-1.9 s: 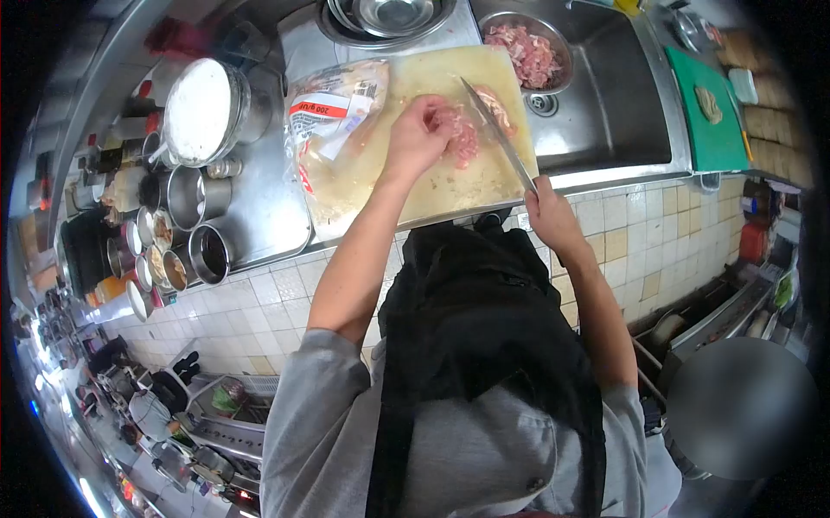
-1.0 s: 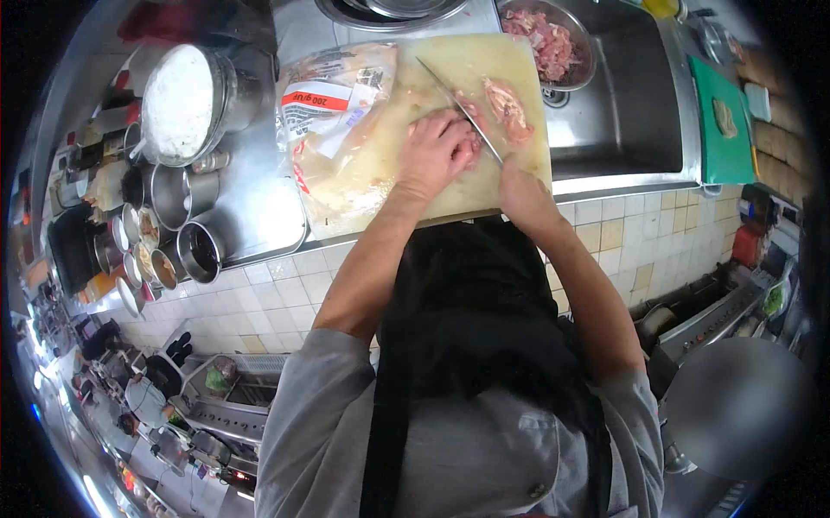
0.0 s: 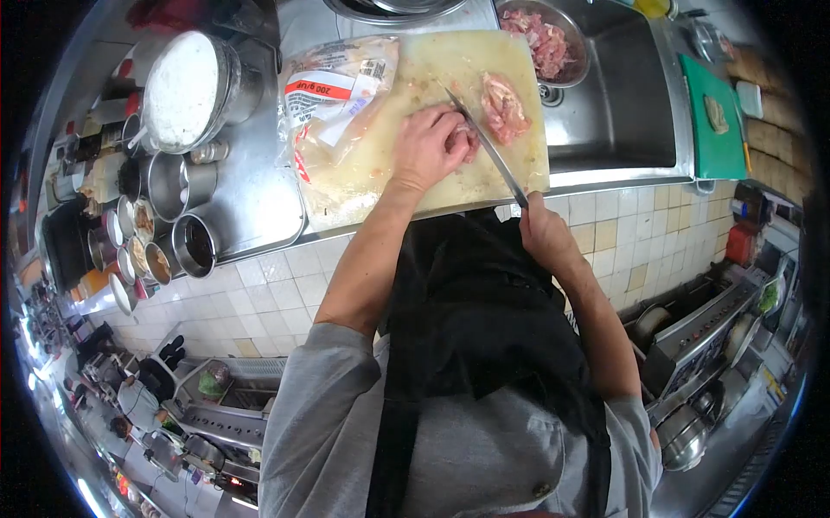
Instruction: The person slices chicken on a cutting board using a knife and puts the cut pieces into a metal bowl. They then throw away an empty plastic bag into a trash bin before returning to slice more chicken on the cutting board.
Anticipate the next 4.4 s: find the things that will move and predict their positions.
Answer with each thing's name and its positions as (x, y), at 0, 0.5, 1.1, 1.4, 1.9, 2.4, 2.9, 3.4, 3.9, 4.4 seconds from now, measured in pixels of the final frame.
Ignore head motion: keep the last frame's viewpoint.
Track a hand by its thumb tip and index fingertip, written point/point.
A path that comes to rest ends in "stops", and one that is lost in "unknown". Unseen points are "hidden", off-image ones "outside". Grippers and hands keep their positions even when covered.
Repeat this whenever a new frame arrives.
long kitchen knife with black handle: (497, 158) (464, 113) (520, 141) (496, 153) (490, 156) (477, 140) (486, 153) (494, 167) (472, 135) (502, 150)
raw chicken piece: (459, 137) (457, 134) (458, 134) (457, 133) (458, 138) (460, 139) (455, 139) (455, 139) (470, 132) (480, 117)
right hand: (525, 212)/(531, 205) (498, 171)/(502, 167) (542, 197)/(551, 194) (527, 206)/(535, 202) (524, 210)/(531, 204) (510, 189)/(517, 183) unknown

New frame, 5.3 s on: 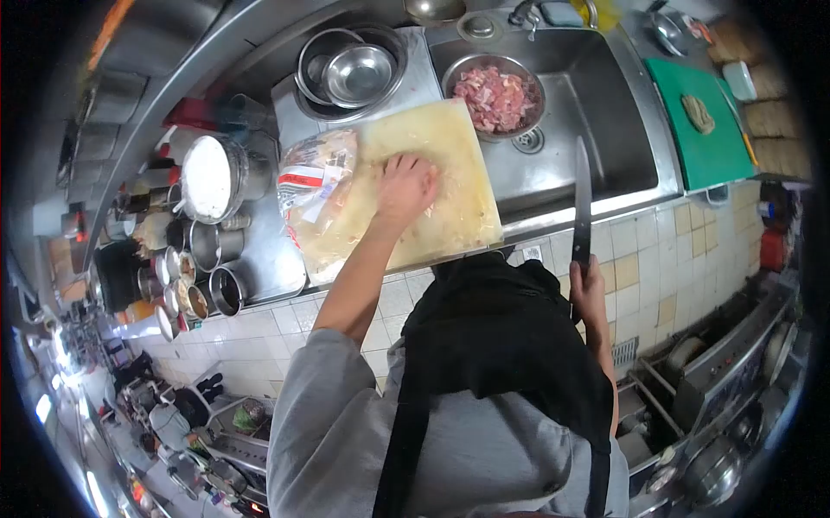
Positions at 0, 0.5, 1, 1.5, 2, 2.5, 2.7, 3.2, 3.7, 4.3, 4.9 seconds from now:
long kitchen knife with black handle: (582, 216) (583, 184) (587, 185) (583, 181) (588, 187) (591, 193) (601, 200) (593, 183) (539, 206) (508, 227) (511, 227)
clear plastic bag with red and white label: (315, 181) (315, 181) (315, 181) (315, 181) (315, 181) (315, 181) (315, 181) (315, 181) (315, 173) (322, 163) (330, 175)
raw chicken piece: (418, 179) (425, 188) (413, 181) (498, 81) (503, 89) (503, 89) (503, 89) hidden hidden hidden hidden
left hand: (437, 181)/(430, 167) (437, 188)/(428, 174) (406, 146)/(406, 142) (515, 54)/(507, 63) (437, 224)/(431, 210) (497, 94)/(491, 80) (457, 103)/(454, 90) (307, 257)/(305, 245) (324, 217)/(319, 210) (334, 191)/(322, 183) (346, 202)/(321, 189)
right hand: (575, 264)/(578, 266) (587, 229)/(589, 230) (585, 231)/(586, 233) (581, 227)/(582, 227) (581, 230)/(582, 235) (586, 236)/(588, 238) (592, 246)/(592, 248) (585, 233)/(584, 232) (536, 255)/(539, 254) (501, 275)/(507, 278) (503, 279)/(509, 280)

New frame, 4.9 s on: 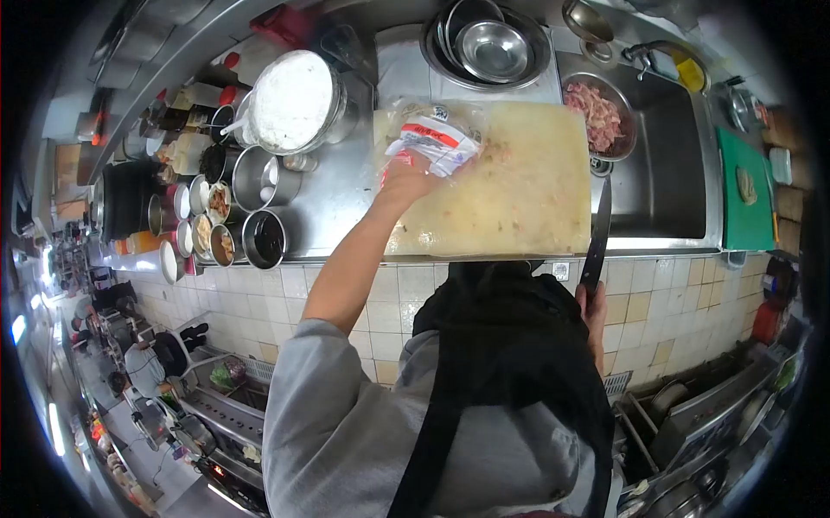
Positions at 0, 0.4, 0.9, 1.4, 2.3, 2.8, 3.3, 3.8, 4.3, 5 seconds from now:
long kitchen knife with black handle: (598, 242) (577, 237) (582, 237) (575, 237) (606, 252) (620, 259) (620, 227) (574, 183) (551, 202) (543, 195)
clear plastic bag with red and white label: (434, 140) (414, 140) (417, 144) (416, 161) (408, 155) (391, 149) stops
raw boneless chicken thigh: hidden (440, 130) (440, 141) (464, 154) (514, 184) (518, 183) (526, 173) (539, 169) (530, 174) (524, 184)
left hand: (448, 173)/(417, 152) (425, 184)/(405, 162) (415, 177)/(412, 165) (398, 193)/(391, 185) (451, 171)/(444, 166) (501, 189)/(482, 173) (521, 163)/(514, 152) (532, 159)/(519, 149) (525, 166)/(519, 157) (520, 180)/(518, 176)
right hand: (581, 288)/(584, 291) (572, 283)/(577, 285) (573, 285)/(578, 286) (570, 283)/(575, 285) (592, 295)/(595, 298) (600, 300)/(602, 301) (615, 281)/(616, 278) (587, 240)/(591, 234) (562, 255)/(568, 251) (556, 245)/(562, 243)

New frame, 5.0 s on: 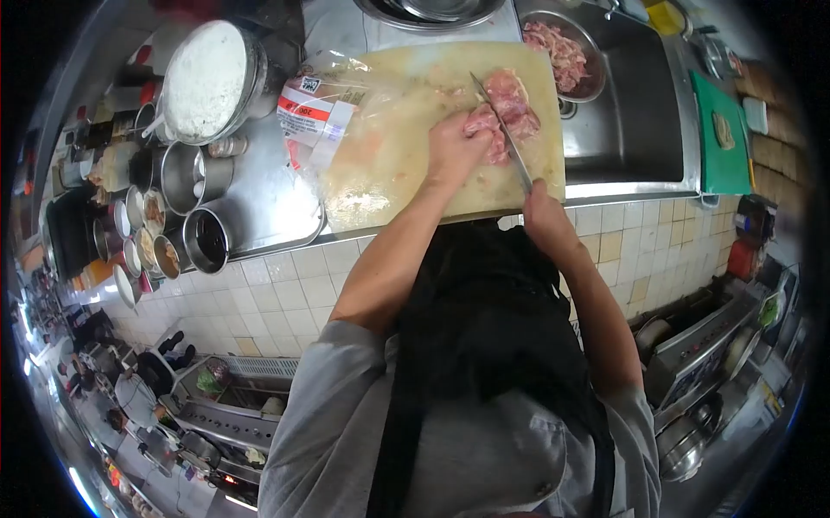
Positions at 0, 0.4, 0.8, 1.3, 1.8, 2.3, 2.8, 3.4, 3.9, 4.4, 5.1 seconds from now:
long kitchen knife with black handle: (508, 142) (530, 178) (575, 191) (571, 183) (608, 203) (611, 209) (584, 169) (622, 229) (618, 213) (612, 214) (607, 212)
raw boneless chicken thigh: (486, 132) (472, 126) (483, 135) (483, 135) (483, 135) (483, 141) (524, 132) (514, 121) stops
raw chicken chunk with pale skin: (511, 101) (511, 101) (515, 118) (431, 109) (419, 109) stops
left hand: (482, 129)/(478, 124) (475, 113)/(473, 112) (532, 110)/(515, 95) (451, 98)/(435, 82) (557, 151)/(555, 148) (481, 133)/(468, 112) (534, 119)/(525, 103) (552, 33)/(547, 28) (587, 28)/(588, 20) (536, 50)/(534, 45) (517, 82)/(506, 73)
right hand: (528, 197)/(535, 195) (550, 234)/(557, 229) (574, 247)/(578, 249) (577, 240)/(581, 241) (598, 251)/(599, 254) (602, 255)/(602, 257) (594, 224)/(592, 224) (613, 275)/(608, 278) (611, 262)/(606, 264) (606, 263)/(602, 269) (602, 262)/(599, 261)

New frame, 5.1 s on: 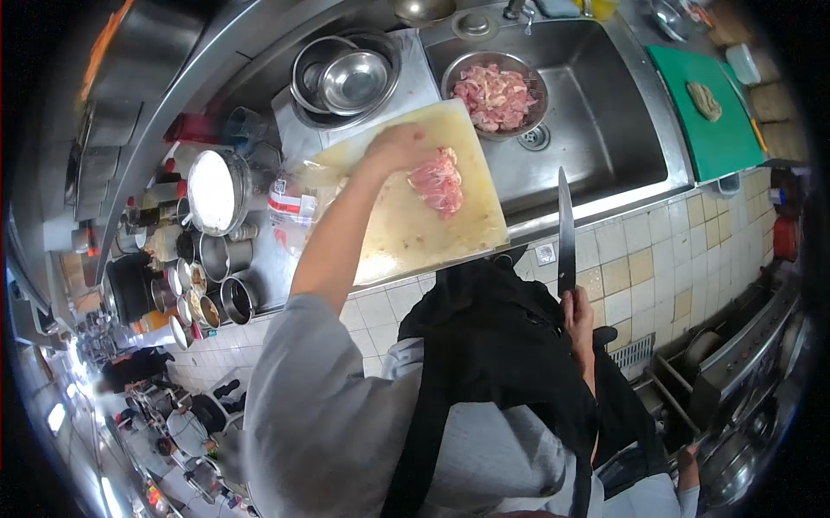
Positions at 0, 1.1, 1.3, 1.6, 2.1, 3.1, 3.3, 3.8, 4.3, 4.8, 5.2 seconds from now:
long kitchen knife with black handle: (565, 241) (465, 200) (454, 180) (453, 184) (453, 211) (526, 247) (528, 243) (526, 231) (498, 205) (462, 180) (470, 197)
raw boneless chicken thigh: (437, 181) (429, 181) (423, 176) (426, 180) (428, 174) (430, 176) (428, 177) (401, 187) (426, 176) (433, 180) (432, 180)
left hand: (428, 145)/(421, 139) (434, 185)/(420, 153) (434, 184)/(420, 151) (433, 182)/(417, 152) (431, 180)/(414, 151) (414, 175)/(407, 170) (407, 172)/(408, 170) (392, 168)/(392, 177) (409, 167)/(399, 155) (442, 199)/(425, 170) (444, 189)/(442, 175)
right hand: (566, 294)/(565, 293) (484, 244)/(490, 247) (470, 217)/(479, 223) (465, 220)/(474, 228) (463, 248)/(468, 259) (533, 301)/(535, 311) (532, 295)/(533, 304) (532, 285)/(535, 295) (513, 263)/(517, 260) (491, 234)/(496, 227) (493, 254)/(501, 250)

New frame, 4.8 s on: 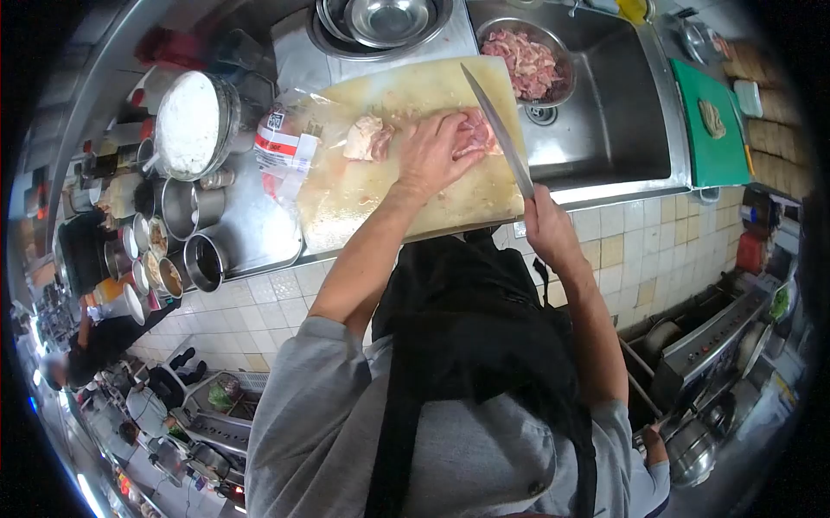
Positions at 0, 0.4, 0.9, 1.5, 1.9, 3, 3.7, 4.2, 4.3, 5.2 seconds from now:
long kitchen knife with black handle: (504, 140) (503, 160) (500, 163) (498, 161) (489, 155) (488, 171) (501, 172) (485, 180) (479, 170) (476, 176)
left hand: (480, 156)/(465, 122) (481, 146)/(480, 131) (472, 136)/(472, 120) (464, 144)/(462, 129) (465, 145)/(468, 131) (456, 150)/(458, 137) (448, 154)/(447, 142) (447, 154)/(448, 142) (446, 152)/(447, 141) (439, 159)/(437, 145)
right hand: (529, 201)/(535, 195) (523, 222)/(531, 220) (520, 219)/(525, 214) (526, 223)/(533, 217) (516, 214)/(522, 209) (515, 229)/(520, 222) (527, 232)/(534, 224) (511, 238)/(516, 230) (504, 226)/(510, 218) (503, 234)/(511, 226)

